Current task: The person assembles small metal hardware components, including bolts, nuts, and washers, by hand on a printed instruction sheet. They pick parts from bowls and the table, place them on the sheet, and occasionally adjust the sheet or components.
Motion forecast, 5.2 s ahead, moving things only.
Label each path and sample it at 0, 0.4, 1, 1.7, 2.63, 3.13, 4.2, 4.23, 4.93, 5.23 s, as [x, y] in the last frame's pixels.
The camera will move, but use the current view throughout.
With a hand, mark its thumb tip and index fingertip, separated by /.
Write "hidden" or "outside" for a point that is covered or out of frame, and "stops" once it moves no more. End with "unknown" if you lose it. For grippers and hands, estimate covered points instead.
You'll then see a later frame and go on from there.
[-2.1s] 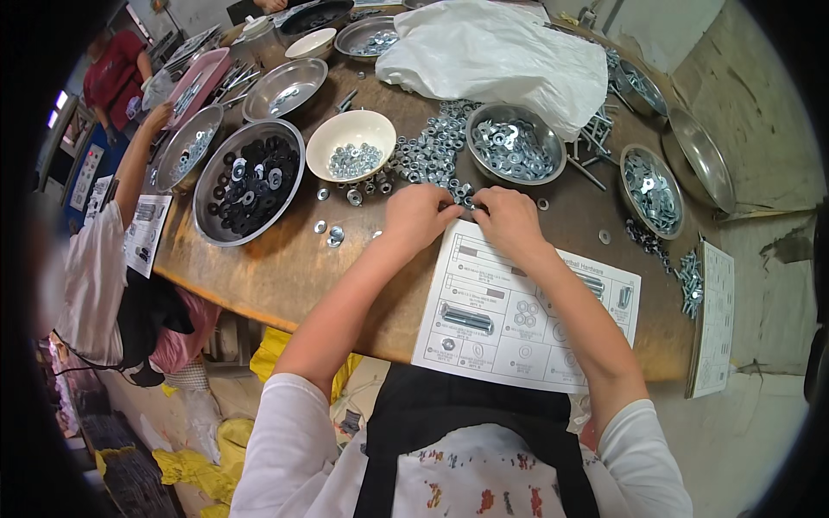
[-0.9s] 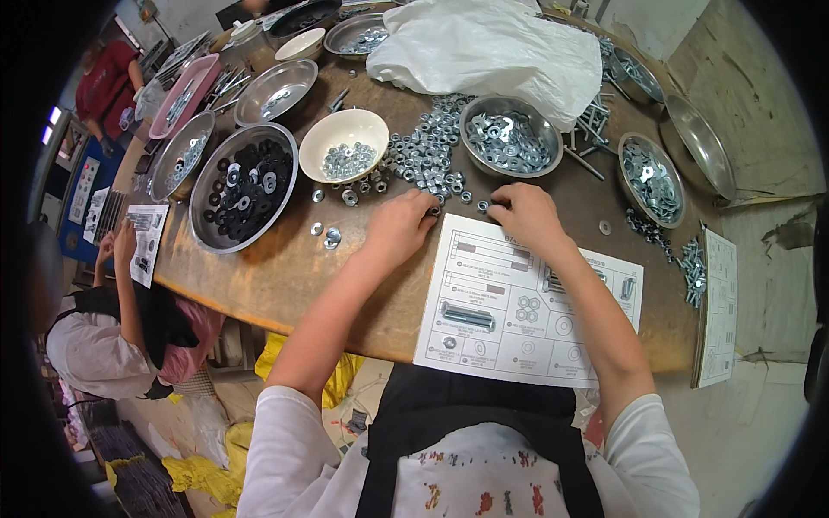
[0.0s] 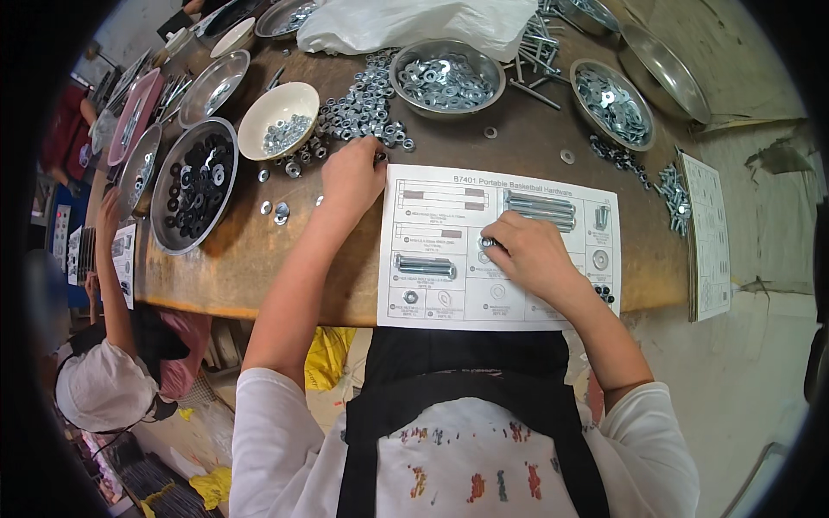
pair of silver hex nuts: [381, 157] [471, 237] [490, 261] stops
flat silver washer: hidden hidden hidden [428, 78] [454, 215] [515, 263] [546, 298] [546, 298] hidden hidden
small stack of silver washers: [281, 212] [281, 212] [281, 212] [281, 212] [281, 212] [281, 212] [281, 212] [281, 212] [313, 228] [327, 234]
left hand: [380, 163]/[376, 152] [462, 246]/[465, 229] [476, 272]/[470, 261] [355, 193]/[343, 212] [439, 196]/[458, 192] [507, 248]/[523, 247] [386, 270]/[395, 259] [360, 260]/[365, 248] [289, 215]/[290, 216] [321, 230]/[320, 227]
right hand: [490, 252]/[490, 240] [549, 236]/[549, 222] [500, 270]/[510, 261] [430, 85]/[431, 85] [465, 228]/[456, 180] [525, 271]/[519, 222] [528, 257]/[524, 235] [512, 251]/[508, 232] [335, 205]/[341, 205] [340, 210]/[347, 206]

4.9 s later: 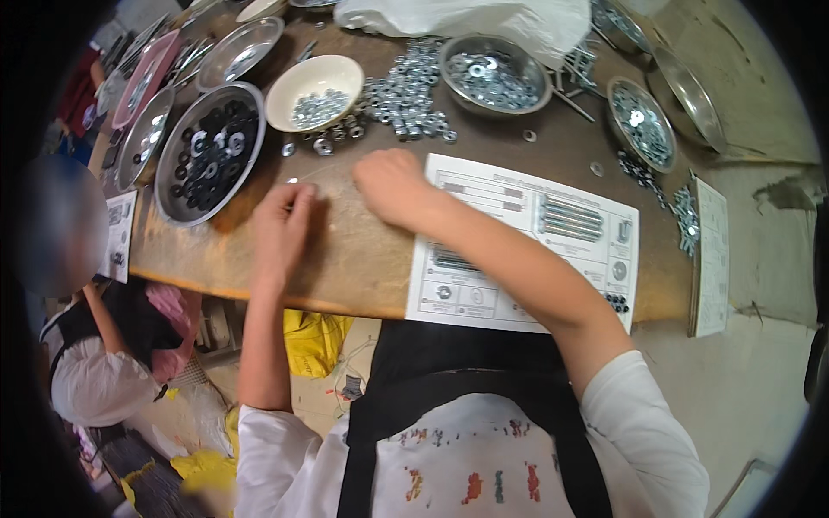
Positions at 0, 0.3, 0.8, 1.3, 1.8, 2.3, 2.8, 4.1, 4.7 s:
small stack of silver washers: [338, 210] [352, 218] [353, 220] [354, 214] [364, 222] [368, 222] [352, 232] hidden [355, 238]
left hand: [312, 194]/[311, 195] [346, 213]/[343, 209] [309, 204]/[299, 195] [342, 213]/[337, 198] [348, 228]/[346, 216] [345, 232]/[343, 220] [340, 240]/[333, 215] [368, 240]/[368, 228] [345, 240]/[341, 237]
right hand: [362, 188]/[367, 188] [369, 194]/[375, 190] [370, 208]/[368, 202] [364, 214]/[353, 201] [374, 230]/[372, 219] [371, 227]/[377, 215] [364, 233]/[366, 222] [388, 196]/[385, 184] [364, 247]/[366, 234]

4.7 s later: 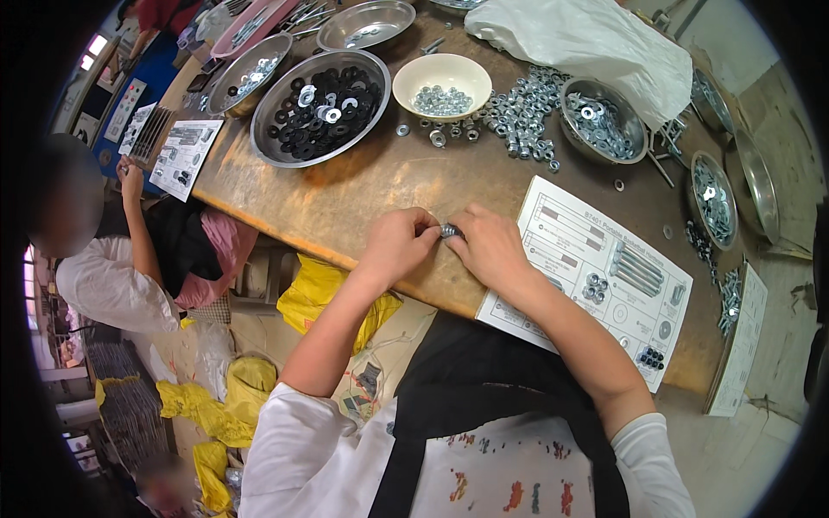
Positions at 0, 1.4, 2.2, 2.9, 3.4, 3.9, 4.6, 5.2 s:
printed instruction sheet: [587, 281] [587, 281] [587, 281] [585, 287] [583, 292] [573, 299] [572, 311] [570, 304]
small stack of silver washers: [448, 231] [545, 314] [531, 318] stops
pair of medium silver bolts: hidden [540, 277] [538, 278] [519, 279] stops
left hand: [435, 230]/[431, 226] [518, 281]/[534, 261] [518, 279]/[526, 265] [458, 293]/[458, 286] [465, 312]/[466, 301] [440, 305]/[438, 294] [435, 297]/[431, 296] [445, 307]/[443, 308]
right hand: [452, 242]/[456, 231] [538, 320]/[546, 304] [549, 296]/[554, 293] [687, 278]/[683, 273] [692, 284]/[691, 282] [682, 303]/[679, 299] [674, 315]/[673, 318] [679, 308]/[679, 309]

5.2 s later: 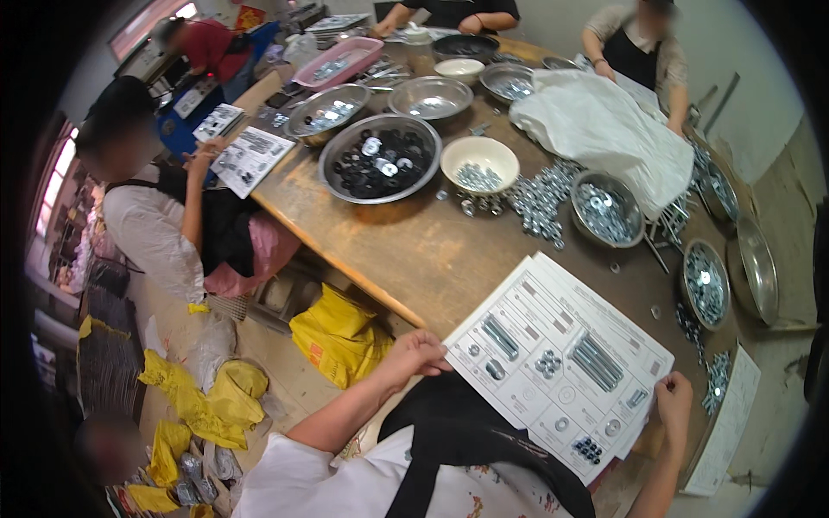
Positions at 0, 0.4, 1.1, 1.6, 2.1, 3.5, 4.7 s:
printed instruction sheet: [554, 366] [496, 335] [351, 261] [325, 234] [338, 231] stops
printed instruction sheet: [573, 347] [573, 347] [573, 347] [573, 347] [556, 369] [569, 362] [569, 362]
bunch of long silver bolts: hidden hidden hidden hidden hidden [671, 222] [614, 350]
left hand: [444, 347]/[442, 348] [372, 319]/[372, 320] [264, 257]/[267, 250] [253, 224]/[258, 218] [398, 331]/[402, 348] [623, 365]/[637, 347] [613, 327]/[613, 314]
right hand: [662, 386]/[662, 387] [617, 329]/[618, 325] [466, 264]/[464, 253] [426, 242]/[419, 229] [636, 406]/[652, 388] [651, 219]/[673, 220] [612, 372]/[633, 342]

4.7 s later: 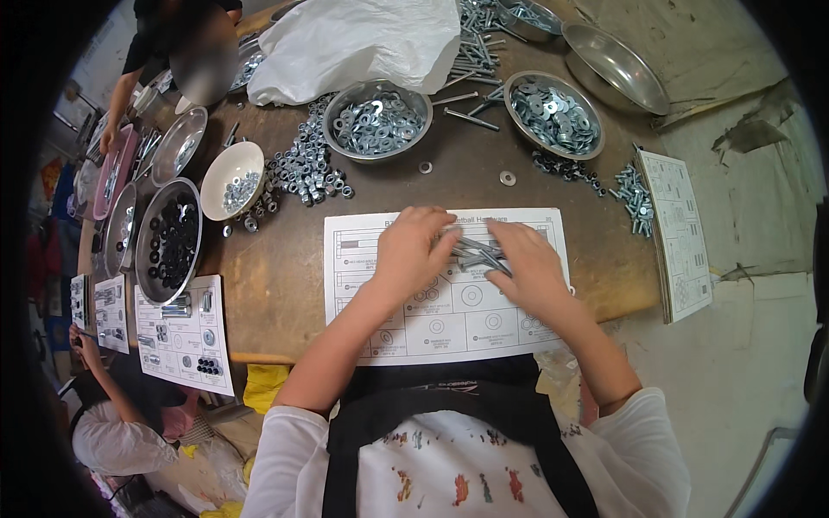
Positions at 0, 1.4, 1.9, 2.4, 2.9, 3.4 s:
single long silver bolt: [471, 119] [463, 115] [489, 164] [477, 243] hidden hidden
left hand: [457, 233]/[450, 217] [458, 252]/[456, 242] [455, 248]/[453, 240] [462, 268]/[457, 237] [470, 261]/[459, 226] [466, 265]/[459, 226]
right hand: [493, 273]/[493, 231] [481, 140]/[476, 119] [490, 163]/[491, 155] [503, 271]/[501, 262] [490, 278]/[513, 230] [503, 261]/[512, 205]

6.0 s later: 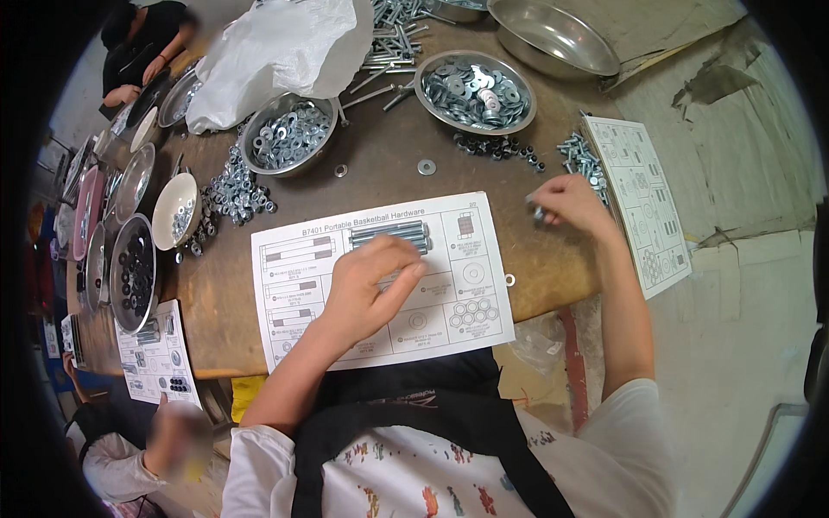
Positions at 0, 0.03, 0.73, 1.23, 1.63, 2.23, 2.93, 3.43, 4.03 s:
pair of short silver bolts: [536, 211] [525, 220] [475, 216] [467, 226] stops
bunch of dark lock nuts: hidden hidden [523, 153] [523, 153] [523, 153] [523, 153] [536, 221] [539, 226] [477, 316]
left hand: [420, 270]/[421, 267] [422, 265]/[423, 260] [472, 245]/[465, 233] [465, 245]/[454, 236] [460, 244]/[455, 234] [465, 243]/[452, 229] [509, 218]/[513, 198] [524, 227]/[524, 219] [469, 331]/[469, 307]
right hand: [533, 200]/[535, 205] [523, 208]/[523, 214] [485, 208]/[488, 198] [478, 222]/[474, 210] [477, 217]/[474, 211] [527, 182]/[532, 170] [528, 229]/[531, 210] [541, 236]/[542, 227] [495, 318]/[492, 296]

